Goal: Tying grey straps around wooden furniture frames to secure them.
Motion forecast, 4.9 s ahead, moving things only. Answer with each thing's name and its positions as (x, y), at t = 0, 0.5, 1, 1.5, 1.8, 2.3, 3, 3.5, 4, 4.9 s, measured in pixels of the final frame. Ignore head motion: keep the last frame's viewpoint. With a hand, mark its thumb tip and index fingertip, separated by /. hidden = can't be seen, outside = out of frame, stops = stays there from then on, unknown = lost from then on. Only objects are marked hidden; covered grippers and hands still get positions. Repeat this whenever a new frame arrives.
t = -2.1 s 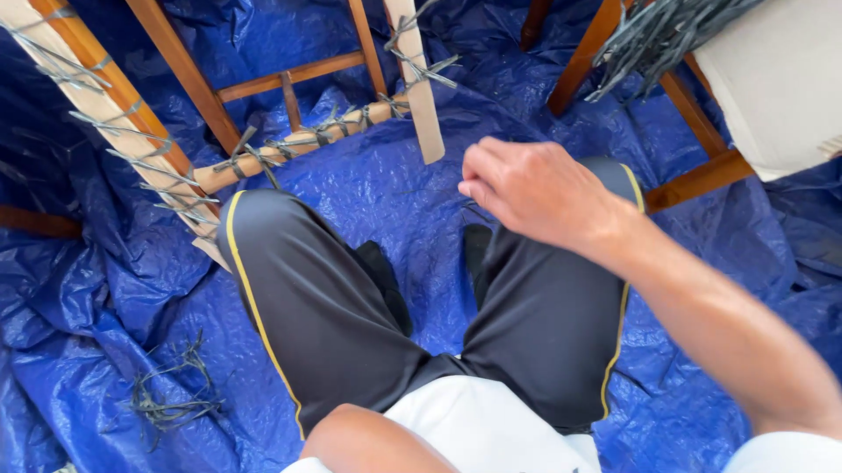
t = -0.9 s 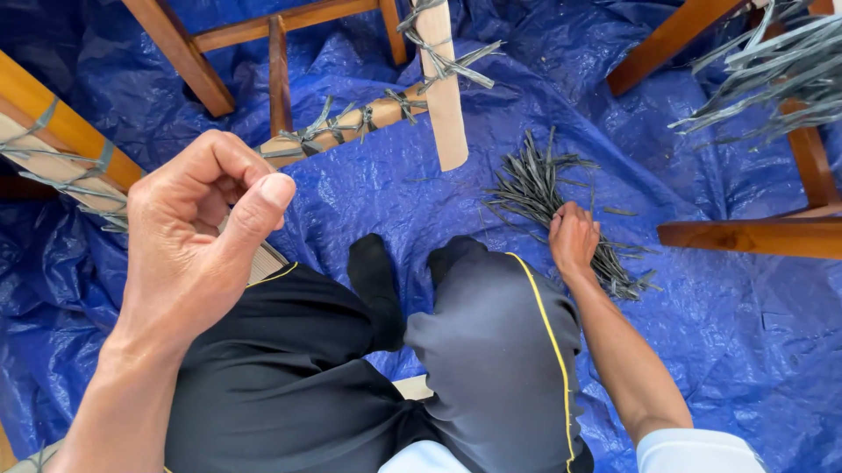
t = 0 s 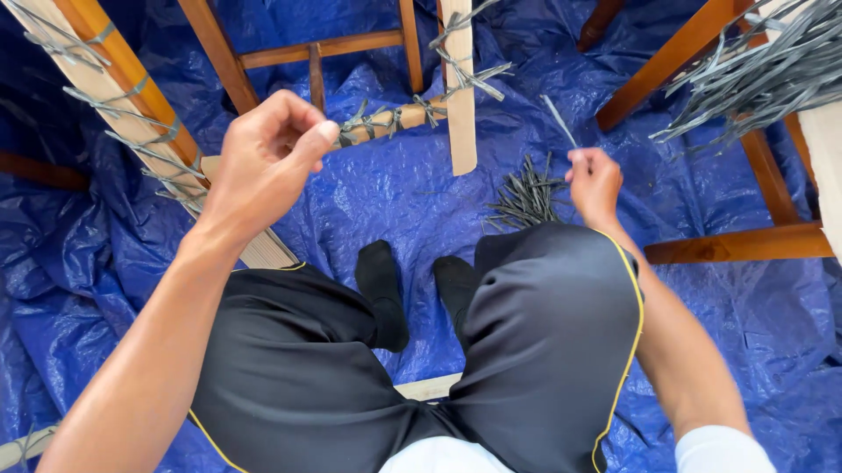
grey strap: (562, 125) (489, 38) (485, 39) (501, 5) (489, 18) (476, 2) outside outside (463, 6) (473, 17)
left hand: (332, 126)/(321, 135) (403, 38)/(408, 4) (423, 30)/(432, 25) (398, 31)/(398, 31) (404, 20)/(404, 21) (391, 24)/(381, 34) (384, 8)/(374, 33) (418, 12)/(405, 27) outside outside/(452, 22)
right hand: (578, 152)/(574, 157) (512, 9)/(508, 13) (480, 3)/(477, 3) (508, 18)/outside (493, 27)/(483, 19) outside outside outside (459, 8)/(459, 3) (454, 6)/outside

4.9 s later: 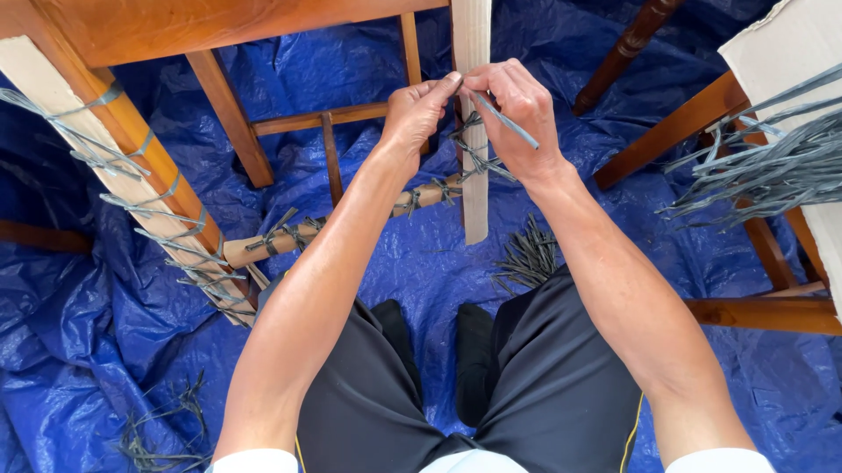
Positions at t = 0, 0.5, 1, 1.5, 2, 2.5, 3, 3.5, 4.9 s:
grey strap: (482, 100) (478, 86) (476, 87) (474, 81) (475, 71) (472, 62) (473, 82) (471, 70) (475, 89)
left hand: (456, 73)/(459, 98) (428, 80)/(434, 89) (415, 69)/(419, 73) (417, 71)/(420, 73) (457, 85)/(446, 89) (459, 57)/(461, 52) (463, 82)/(462, 71) (456, 67)/(458, 52) (432, 71)/(430, 50)
right hand: (466, 95)/(470, 85) (493, 87)/(500, 88) (503, 79)/(504, 78) (490, 80)/(494, 81) (470, 61)/(478, 62) (465, 69)/(471, 72) (469, 79)/(474, 72) (473, 66)/(479, 62) (529, 50)/(541, 41)

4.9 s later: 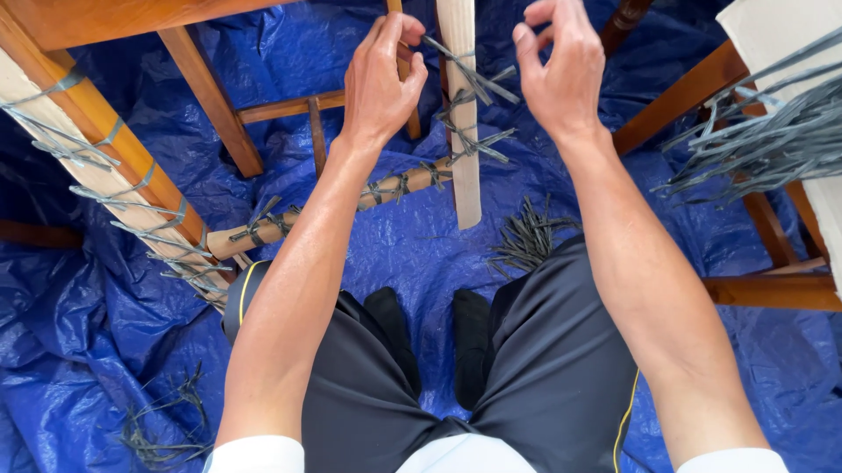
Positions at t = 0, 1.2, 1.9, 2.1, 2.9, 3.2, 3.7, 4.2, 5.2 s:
grey strap: hidden (581, 231) (607, 55) (603, 119) (509, 15) (508, 33) (453, 6) (456, 25) (454, 38)
left hand: (418, 54)/(415, 31) (361, 114)/(365, 87) (442, 89)/(453, 72) (406, 63)/(411, 47) (422, 34)/(426, 36) (400, 40)/(394, 41) (413, 43)/(397, 45) (457, 9)/(443, 9) (453, 19)/(444, 63)
right hand: (519, 27)/(531, 18) (589, 237)/(596, 240) (608, 69)/(606, 85) (613, 44)/(610, 66) (508, 17)/(500, 10) (503, 26)/(476, 8) (462, 24)/(467, 19) (443, 43)/(447, 36) (463, 48)/(467, 42)

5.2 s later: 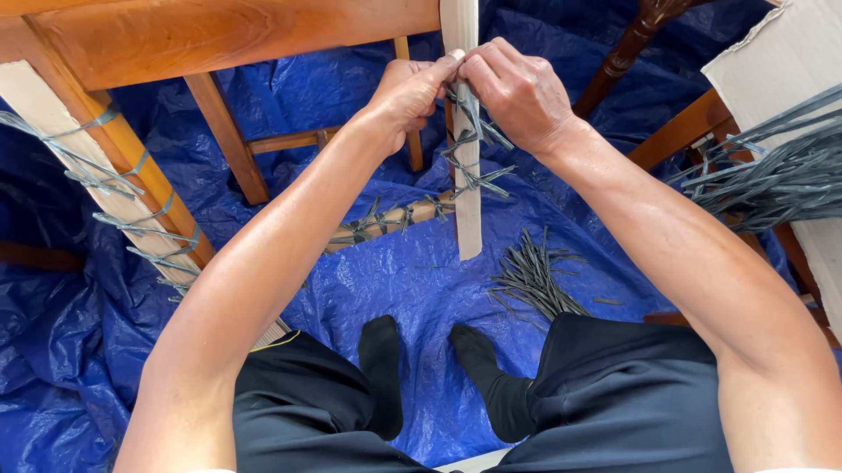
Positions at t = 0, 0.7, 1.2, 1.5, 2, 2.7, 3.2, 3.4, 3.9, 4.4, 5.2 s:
left hand: (459, 54)/(449, 94) (455, 62)/(455, 82) (438, 74)/(435, 71) (434, 71)/(432, 65) (439, 75)/(430, 70) (448, 65)/(440, 63) (446, 66)/(450, 52) (452, 74)/(452, 58) (455, 79)/(451, 68) (458, 73)/(447, 67) (449, 75)/(447, 64)
right hand: (467, 80)/(472, 75) (459, 83)/(473, 80) (487, 75)/(496, 75) (490, 68)/(499, 67) (478, 67)/(484, 67) (456, 70)/(459, 62) (458, 71)/(465, 66) (459, 76)/(469, 70) (463, 75)/(473, 66) (467, 74)/(469, 64) (462, 73)/(476, 72)

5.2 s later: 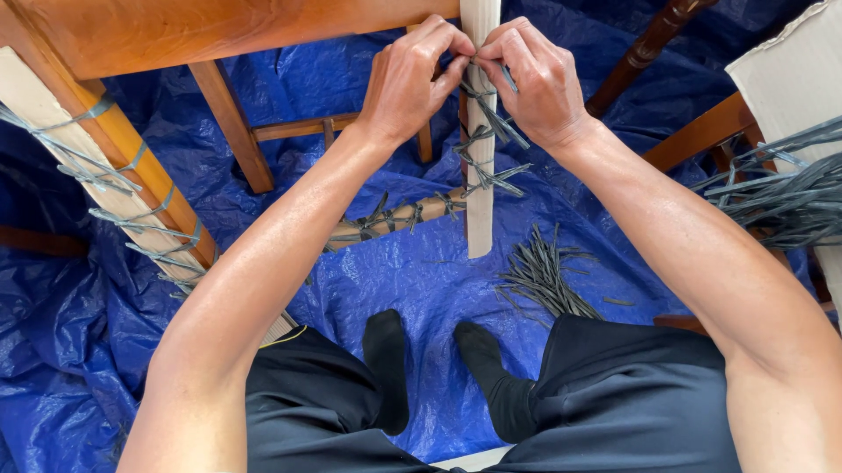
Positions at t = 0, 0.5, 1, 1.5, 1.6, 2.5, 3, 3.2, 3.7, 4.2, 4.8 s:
grey strap: hidden hidden hidden hidden hidden hidden hidden (586, 247) (570, 186) (527, 90) (658, 83)
left hand: (467, 60)/(465, 48) (467, 63)/(463, 51) (446, 57)/(448, 50) (416, 92)/(408, 78) (409, 120)/(409, 98) (387, 186)/(393, 157) (392, 203)/(401, 169) (402, 201)/(409, 171) (572, 240)/(561, 193) (464, 69)/(493, 81) (453, 29)/(470, 45)
right hand: (481, 58)/(496, 58) (481, 60)/(492, 56) (504, 64)/(513, 60) (576, 153)/(589, 143) (575, 196)/(580, 195) (567, 257)/(565, 258) (589, 248)/(591, 248) (611, 220)/(595, 223) (594, 122)/(529, 104) (541, 117)/(524, 145) (514, 48)/(512, 52)

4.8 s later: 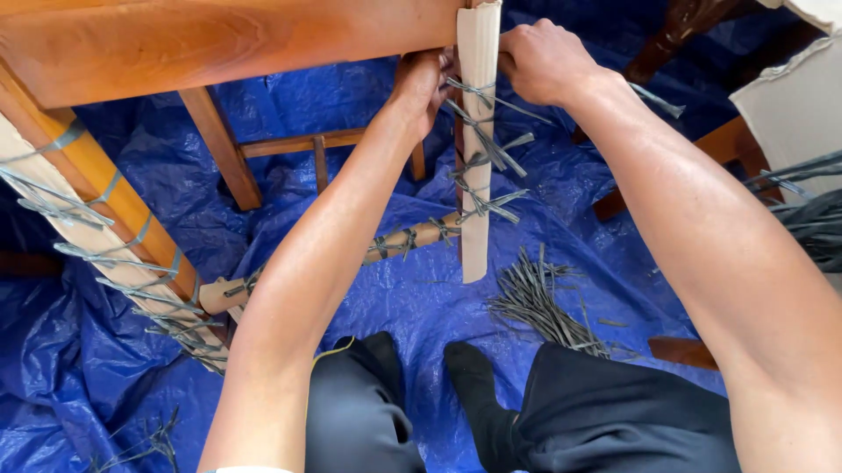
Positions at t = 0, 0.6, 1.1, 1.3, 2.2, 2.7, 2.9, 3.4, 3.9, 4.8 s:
grey strap: (645, 95) (525, 12) outside (489, 6) (467, 25) (470, 37) (473, 33) (469, 24) (475, 19) (495, 14)
left hand: (448, 38)/(464, 53) (423, 31)/(429, 30) outside outside (455, 4)/outside (463, 12)/outside (466, 22)/(480, 9) (460, 25)/(452, 22) (432, 13)/(426, 8) (452, 21)/(464, 2)
right hand: (506, 58)/(505, 61) (512, 14)/(506, 9) (512, 8)/outside (498, 9)/(493, 7) (476, 32)/(471, 24) (486, 23)/(494, 25) (487, 23)/(494, 26) (482, 31)/(489, 30) (500, 25)/(508, 24) outside/(520, 5)

